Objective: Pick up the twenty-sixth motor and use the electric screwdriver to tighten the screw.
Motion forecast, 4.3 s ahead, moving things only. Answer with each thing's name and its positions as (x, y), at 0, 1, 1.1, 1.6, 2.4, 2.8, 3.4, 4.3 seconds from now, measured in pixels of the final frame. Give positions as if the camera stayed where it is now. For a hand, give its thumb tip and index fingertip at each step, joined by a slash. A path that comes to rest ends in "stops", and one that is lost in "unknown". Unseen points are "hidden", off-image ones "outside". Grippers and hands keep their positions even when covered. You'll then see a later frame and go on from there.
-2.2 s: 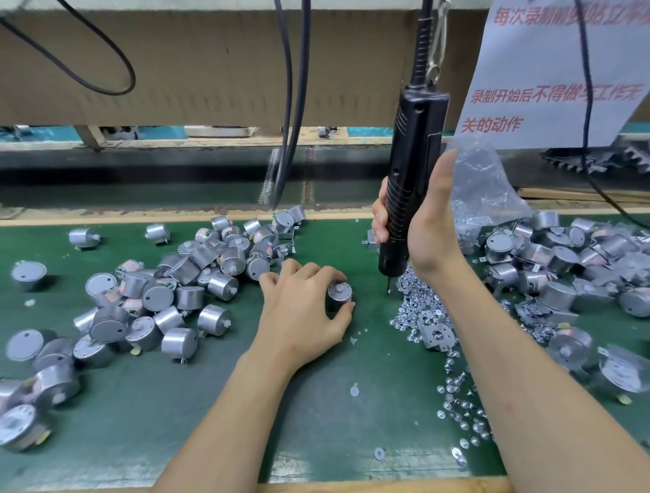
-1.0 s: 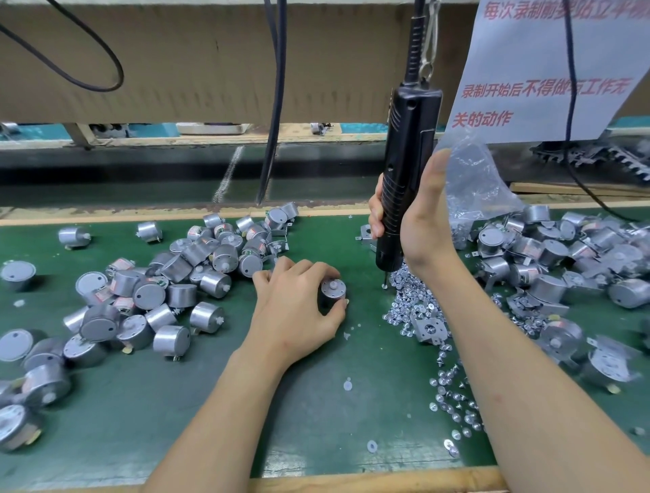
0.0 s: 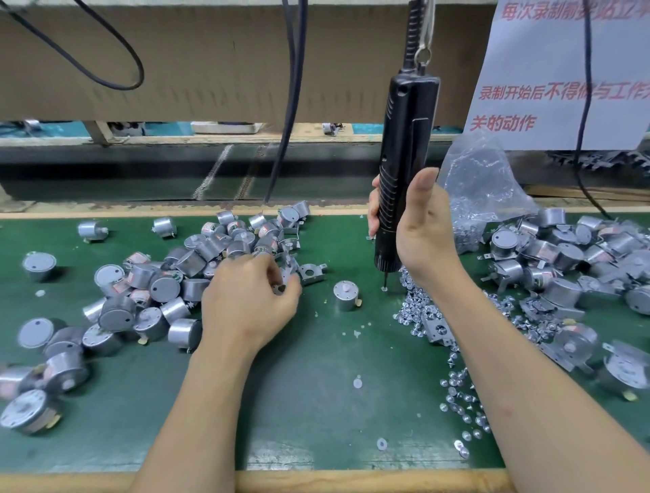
black electric screwdriver: (403, 173) (399, 166) (399, 162) (402, 149) (388, 155) (386, 157) (377, 160) (360, 167)
metal mounting bracket: (284, 276) (328, 269) (332, 271) (343, 284) stops
small silver screw: (385, 289) (383, 286) (384, 286) (377, 286) (356, 290) (352, 291) (348, 294) (347, 296)
left hand: (292, 276)/(276, 286) (334, 283)/(334, 260) (335, 286)/(336, 259) (355, 307)/(346, 262) (352, 302)/(349, 276) (350, 302)/(346, 274) (353, 300)/(344, 275) (355, 304)/(336, 279)
right hand: (423, 157)/(370, 196) (418, 156)/(369, 190) (414, 155)/(370, 187) (410, 161)/(361, 188) (386, 167)/(345, 194) (387, 170)/(344, 195) (379, 173)/(339, 200) (362, 168)/(333, 211)

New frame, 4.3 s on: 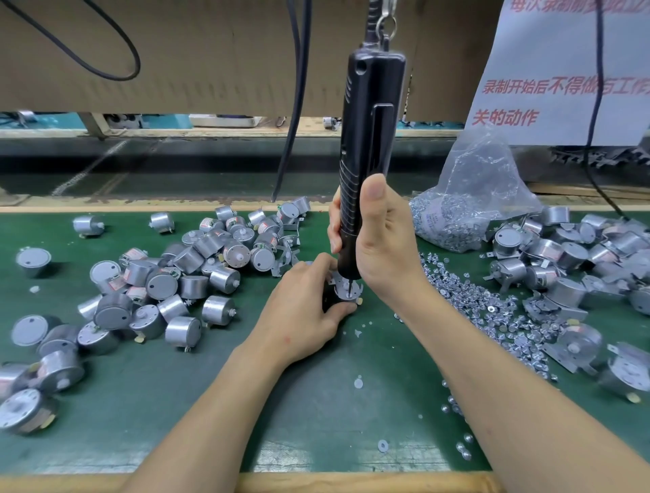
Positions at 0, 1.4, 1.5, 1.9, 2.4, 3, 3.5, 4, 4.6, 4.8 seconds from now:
black electric screwdriver: (365, 163) (429, 169) (432, 167) (431, 166) (419, 171) (413, 174) (413, 175) (411, 174) (416, 171) (423, 167)
left hand: (356, 302)/(337, 277) (349, 284)/(347, 276) (351, 286)/(348, 276) (360, 300)/(347, 275) stops
right hand: (367, 165)/(336, 208) (457, 154)/(394, 202) (461, 153)/(395, 199) (460, 153)/(395, 199) (450, 159)/(383, 206) (441, 162)/(378, 210) (440, 164)/(377, 211) (443, 162)/(375, 209) (450, 160)/(379, 207) (462, 154)/(388, 204)

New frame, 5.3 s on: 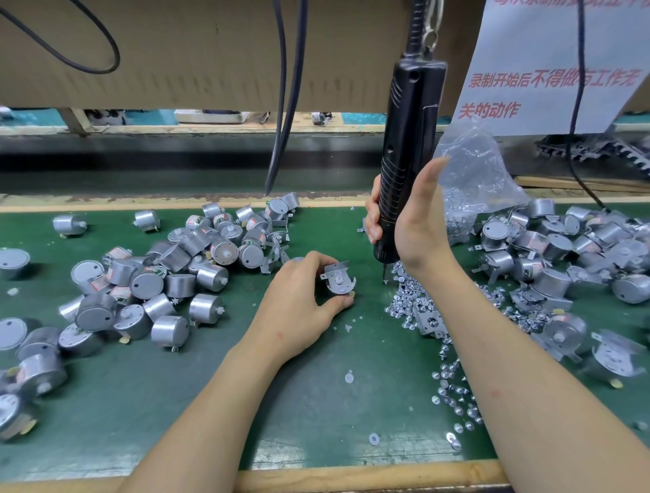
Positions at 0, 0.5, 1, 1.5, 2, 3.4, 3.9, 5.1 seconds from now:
black electric screwdriver: (406, 160) (401, 164) (398, 167) (413, 149) (412, 130) (343, 142) (351, 146) (382, 128)
small silver screw: (384, 283) (386, 282) (386, 282) (382, 276) (362, 269) (338, 272) (340, 273) hidden
right hand: (443, 149)/(373, 199) (434, 150)/(371, 202) (430, 153)/(370, 205) (452, 141)/(374, 194) (455, 130)/(362, 182) (366, 131)/(319, 191) (369, 130)/(323, 193) (394, 131)/(350, 176)

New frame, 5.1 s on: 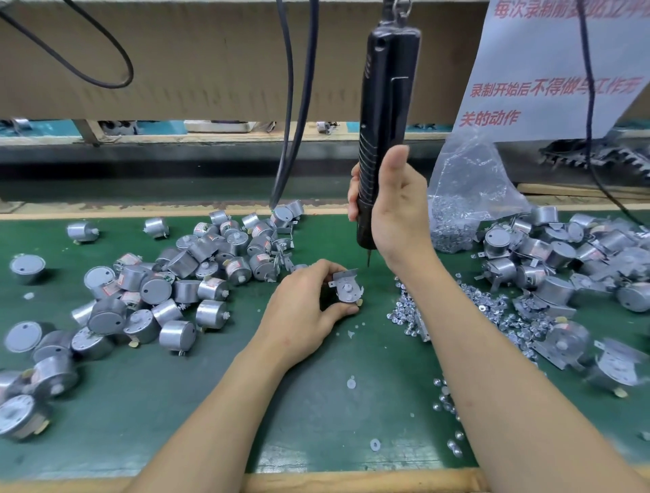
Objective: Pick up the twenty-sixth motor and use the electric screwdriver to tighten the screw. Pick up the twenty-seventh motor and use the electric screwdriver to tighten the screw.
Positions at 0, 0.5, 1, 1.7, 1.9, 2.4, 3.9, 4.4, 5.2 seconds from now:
black electric screwdriver: (383, 139) (364, 133) (364, 133) (306, 151) (329, 148) (372, 171) (415, 174) (410, 178) (409, 178)
small silver motor: (346, 292) (359, 280) (506, 247) (563, 272) stops
metal mounting bracket: (345, 285) (357, 273) (513, 256) (565, 268) stops
small silver motor: hidden hidden hidden hidden hidden (275, 249) (344, 292) stops
left hand: (357, 304)/(345, 276) (370, 296)/(368, 260) (453, 301)/(432, 241) (278, 279)/(260, 282) (256, 269)/(239, 249) (273, 256)/(257, 248) (351, 301)/(343, 277) stops
right hand: (393, 144)/(352, 185) (375, 271)/(374, 263) (529, 242)/(503, 245) (264, 148)/(282, 147) (290, 139)/(305, 153) (376, 117)/(353, 176) (450, 130)/(388, 188) (441, 138)/(385, 192) (440, 139)/(380, 194)

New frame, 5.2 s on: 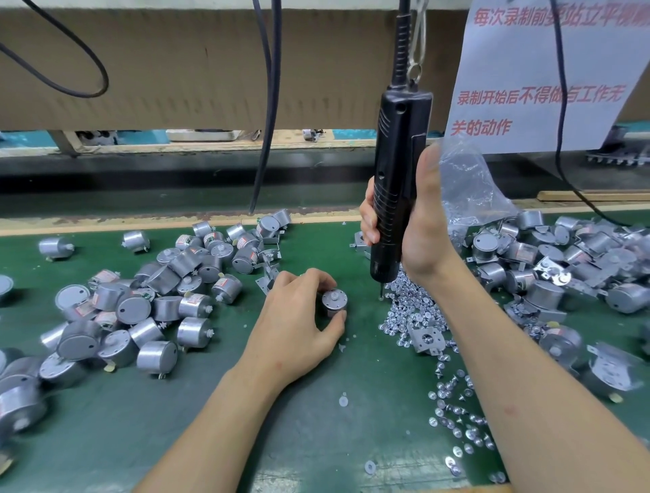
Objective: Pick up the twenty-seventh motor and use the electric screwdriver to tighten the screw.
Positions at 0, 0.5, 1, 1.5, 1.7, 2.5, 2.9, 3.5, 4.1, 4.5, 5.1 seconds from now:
black electric screwdriver: (396, 185) (399, 185) (400, 183) (397, 187) (399, 187) (399, 186) (394, 186) (392, 186) (385, 189) stops
metal mounting bracket: (293, 285) (293, 285) (293, 285) (293, 285) (293, 285) (293, 285) (293, 285) (293, 285) (292, 292) (287, 277) (299, 297)
left hand: (341, 311)/(332, 289) (341, 312)/(334, 290) (341, 311)/(334, 291) (341, 311)/(333, 292) (341, 311)/(333, 292) (347, 312)/(331, 289) (357, 313)/(332, 287) (289, 282)/(267, 281) (299, 282)/(291, 291) (290, 279)/(292, 264) (305, 284)/(328, 277)
right hand: (426, 146)/(367, 202) (429, 144)/(372, 202) (433, 144)/(372, 202) (430, 149)/(368, 207) (430, 149)/(370, 207) (432, 145)/(370, 205) (429, 147)/(368, 206) (426, 148)/(365, 207) (421, 149)/(355, 205) stops

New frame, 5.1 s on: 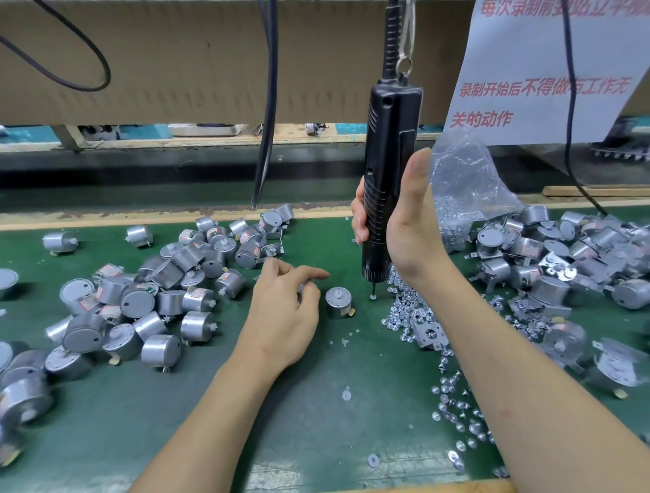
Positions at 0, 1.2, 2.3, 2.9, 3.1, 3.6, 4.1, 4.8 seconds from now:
black electric screwdriver: (387, 183) (387, 179) (382, 135) (391, 135) (366, 143) (352, 153) (345, 156) (340, 158)
metal mounting bracket: (302, 292) (306, 312) (341, 285) (336, 292) stops
small silver screw: (373, 297) (370, 294) (376, 277) (358, 278) (339, 281) (333, 286) stops
left hand: (308, 279)/(331, 272) (319, 329)/(332, 289) (362, 295)/(347, 266) (358, 312)/(337, 277) (352, 310)/(337, 281) stops
right hand: (422, 142)/(359, 201) (419, 147)/(356, 196) (382, 146)/(353, 188) (407, 146)/(348, 206) (385, 152)/(328, 215) (368, 153)/(321, 217) (366, 154)/(320, 223) (356, 155)/(317, 226)

